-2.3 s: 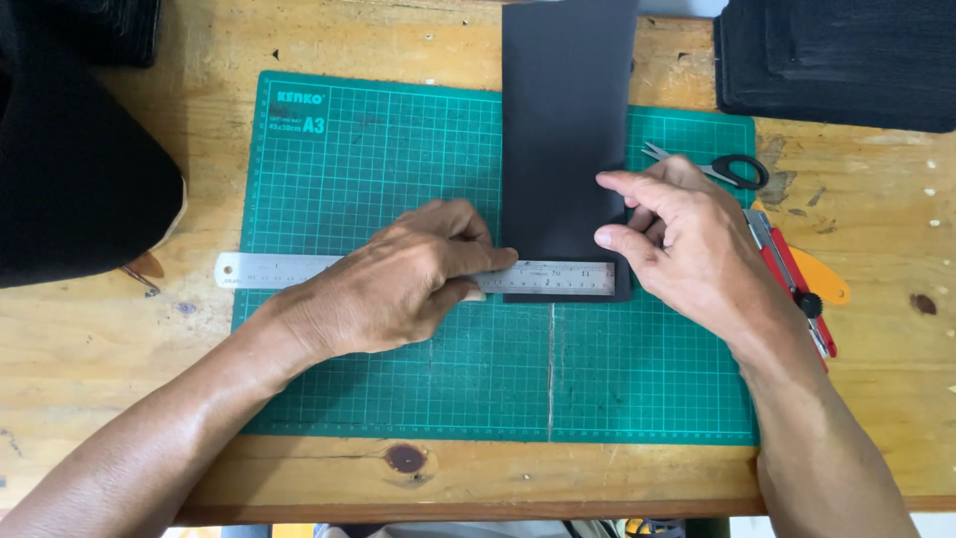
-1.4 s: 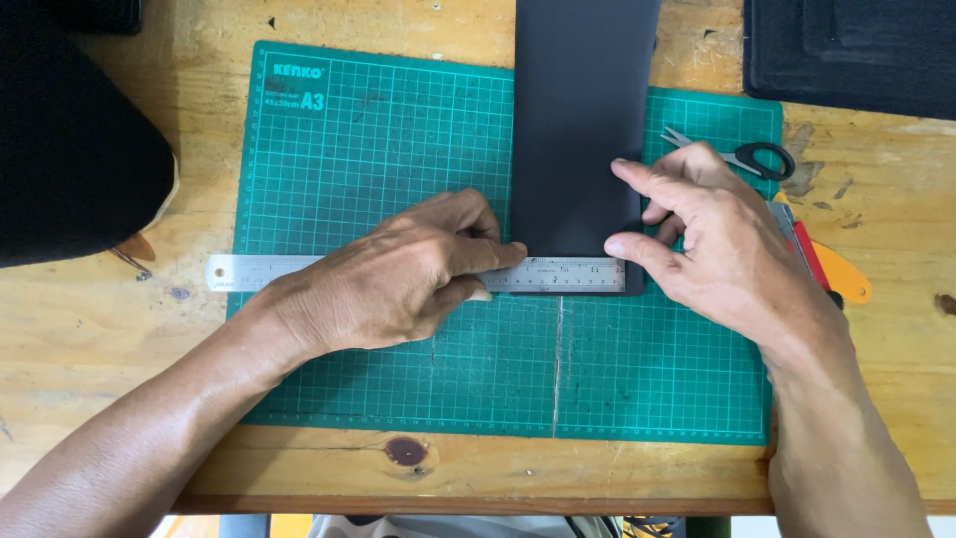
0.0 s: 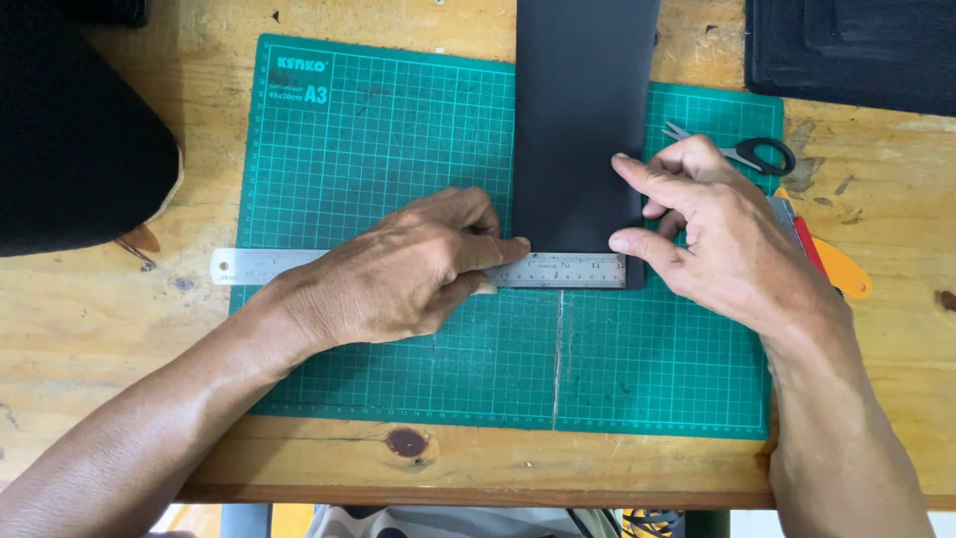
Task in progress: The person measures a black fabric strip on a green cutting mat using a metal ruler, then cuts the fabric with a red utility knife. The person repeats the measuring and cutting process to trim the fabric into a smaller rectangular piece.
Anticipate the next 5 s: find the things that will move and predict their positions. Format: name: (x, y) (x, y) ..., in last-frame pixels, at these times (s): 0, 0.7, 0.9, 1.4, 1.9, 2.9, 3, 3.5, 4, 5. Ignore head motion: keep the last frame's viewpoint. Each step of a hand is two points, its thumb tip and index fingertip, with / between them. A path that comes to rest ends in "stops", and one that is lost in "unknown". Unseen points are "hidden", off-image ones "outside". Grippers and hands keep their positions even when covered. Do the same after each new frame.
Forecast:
right hand: (619, 246)/(615, 167) (618, 260)/(611, 169) (616, 263)/(611, 169) stops

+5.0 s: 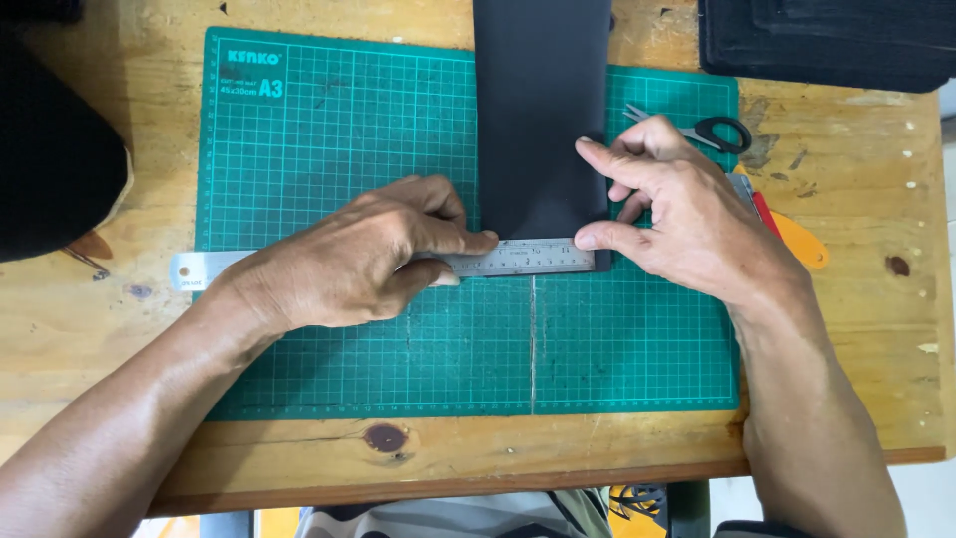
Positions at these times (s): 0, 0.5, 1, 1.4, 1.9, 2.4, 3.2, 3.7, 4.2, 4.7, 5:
metal ruler: (224, 266) (232, 262) (229, 263) (226, 264) (230, 265) (229, 266) (213, 267) (283, 272) (301, 271) stops
black fabric strip: (542, 127) (541, 129) (541, 126) (541, 125) (541, 125) (543, 125) (546, 120) (544, 109) (552, 100) stops
red utility knife: (763, 214) (763, 214) (763, 214) (763, 214) (763, 214) (763, 214) (763, 214) (763, 214) (770, 235) (777, 256) (664, 346)
left hand: (450, 276)/(498, 243) (443, 275)/(496, 242) (450, 276)/(494, 242) (450, 279)/(494, 243) (451, 276)/(496, 245) (453, 278)/(494, 245) (451, 281)/(494, 245) (544, 267)/(593, 272) (530, 268)/(582, 272) (535, 274)/(581, 266) (538, 270)/(578, 277)
right hand: (582, 249)/(575, 153) (585, 247)/(574, 152) (584, 244)/(575, 152) (584, 244)/(574, 152) (584, 245)/(575, 151) (584, 245)/(576, 152) (585, 243)/(580, 152) (578, 242)/(578, 151) (713, 184)/(715, 138) (761, 269)/(768, 241) (651, 340)/(664, 278)

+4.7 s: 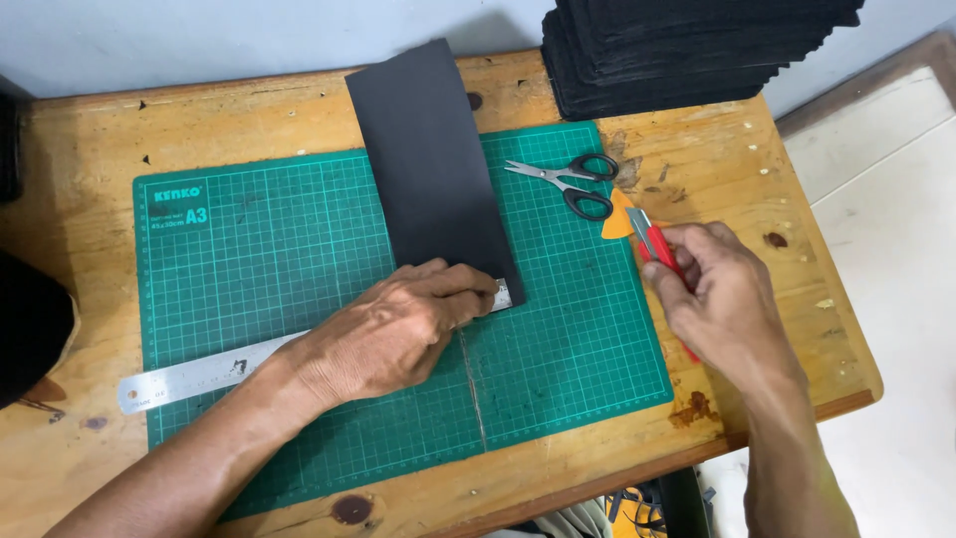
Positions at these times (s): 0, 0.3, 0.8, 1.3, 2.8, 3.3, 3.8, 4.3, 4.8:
red utility knife: (663, 257) (582, 358) (552, 364) (550, 363) (543, 367) (551, 373) (544, 362) stops
right hand: (650, 272)/(652, 247) (566, 356)/(565, 299) (537, 360)/(531, 308) (532, 358)/(523, 309) (530, 365)/(514, 307) (536, 369)/(533, 317) (529, 360)/(524, 309) (531, 358)/(523, 307) (528, 363)/(514, 302)

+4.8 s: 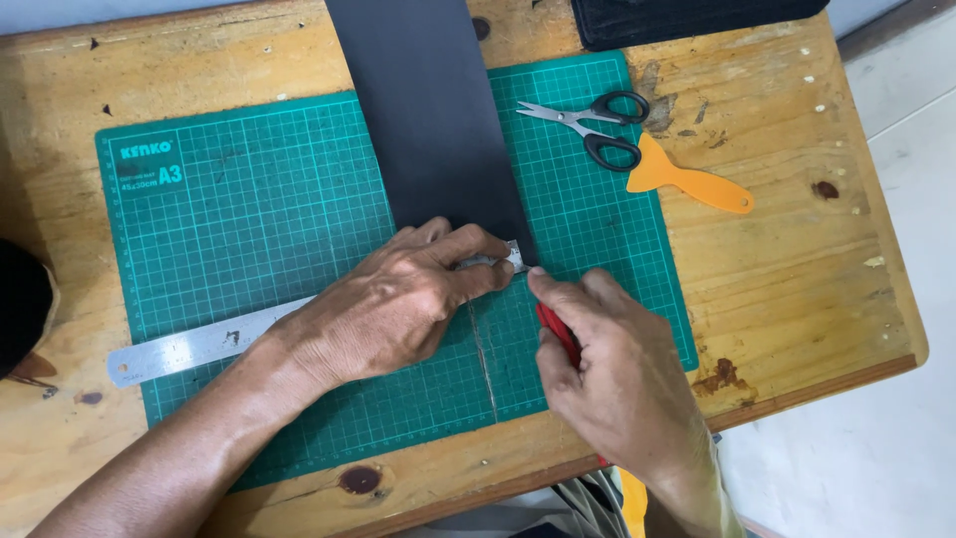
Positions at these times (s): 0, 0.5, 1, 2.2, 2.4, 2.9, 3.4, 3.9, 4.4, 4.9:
red utility knife: (562, 335) (577, 349) (566, 329) (564, 331) (566, 331) (565, 329) (562, 328) (629, 318) (756, 270) (756, 270)
right hand: (545, 335)/(530, 268) (561, 345)/(551, 286) (549, 324)/(539, 268) (547, 326)/(540, 270) (550, 326)/(543, 269) (547, 324)/(540, 268) (545, 325)/(528, 261) (610, 331)/(604, 261) (568, 289)/(567, 266) (537, 243)/(535, 262)

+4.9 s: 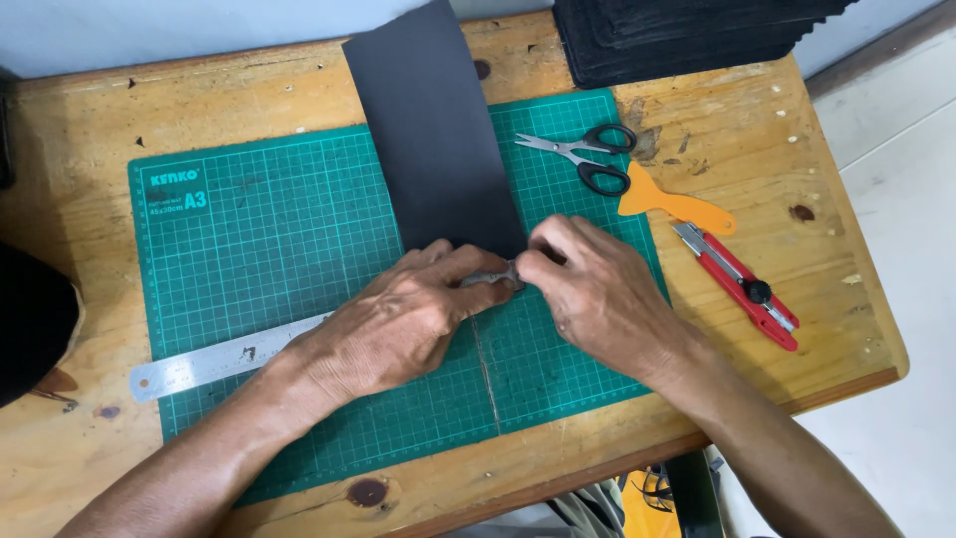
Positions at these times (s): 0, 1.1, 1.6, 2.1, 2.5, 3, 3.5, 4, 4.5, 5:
metal ruler: (248, 353) (204, 326) (216, 291) (182, 292) (179, 287) (190, 287) stops
black fabric strip: (436, 151) (497, 368) (501, 359) (500, 347) (494, 339) (487, 336) stops
left hand: (460, 303)/(520, 285) (424, 241)/(443, 192) (410, 231)/(409, 210) (354, 253)/(371, 235) (361, 249)/(374, 235) (367, 255)/(380, 226) stops
right hand: (536, 260)/(534, 278) (600, 420)/(586, 409) (488, 235)/(476, 192) (496, 221)/(487, 190) (507, 223)/(501, 187) (498, 226)/(489, 191) (497, 225)/(489, 192) (497, 225)/(491, 192) (507, 196)/(495, 176) (492, 214)/(477, 196)

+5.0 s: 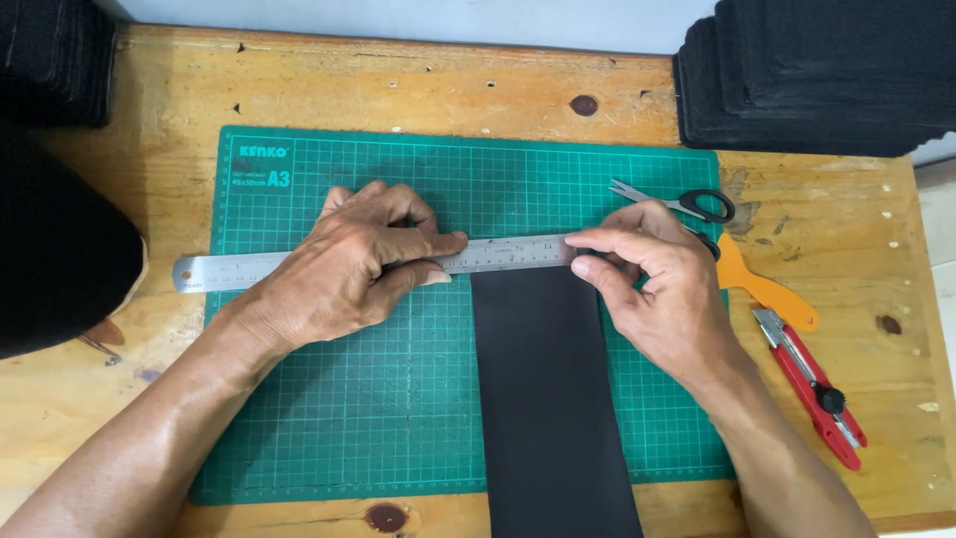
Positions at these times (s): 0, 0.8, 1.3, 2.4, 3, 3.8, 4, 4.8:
metal ruler: (269, 269) (254, 269) (289, 271) (270, 272) (288, 271) (301, 265) (305, 261) (323, 256)
red utility knife: (811, 389) (811, 389) (811, 389) (796, 363) (823, 289) (769, 87) (780, 80) (702, 97)
left hand: (442, 276)/(466, 253) (435, 254)/(473, 234) (520, 261)/(534, 283) (535, 246)/(489, 275) (515, 270)/(535, 273) (549, 299)/(547, 275) (553, 303)/(577, 258) (555, 309)/(577, 262)
right hand: (579, 260)/(569, 240) (568, 257)/(558, 252) (578, 261)/(564, 257) (790, 380)/(814, 358) (856, 305)/(854, 187) (695, 104)/(674, 88) (671, 135)/(654, 128) (694, 120)/(640, 135)

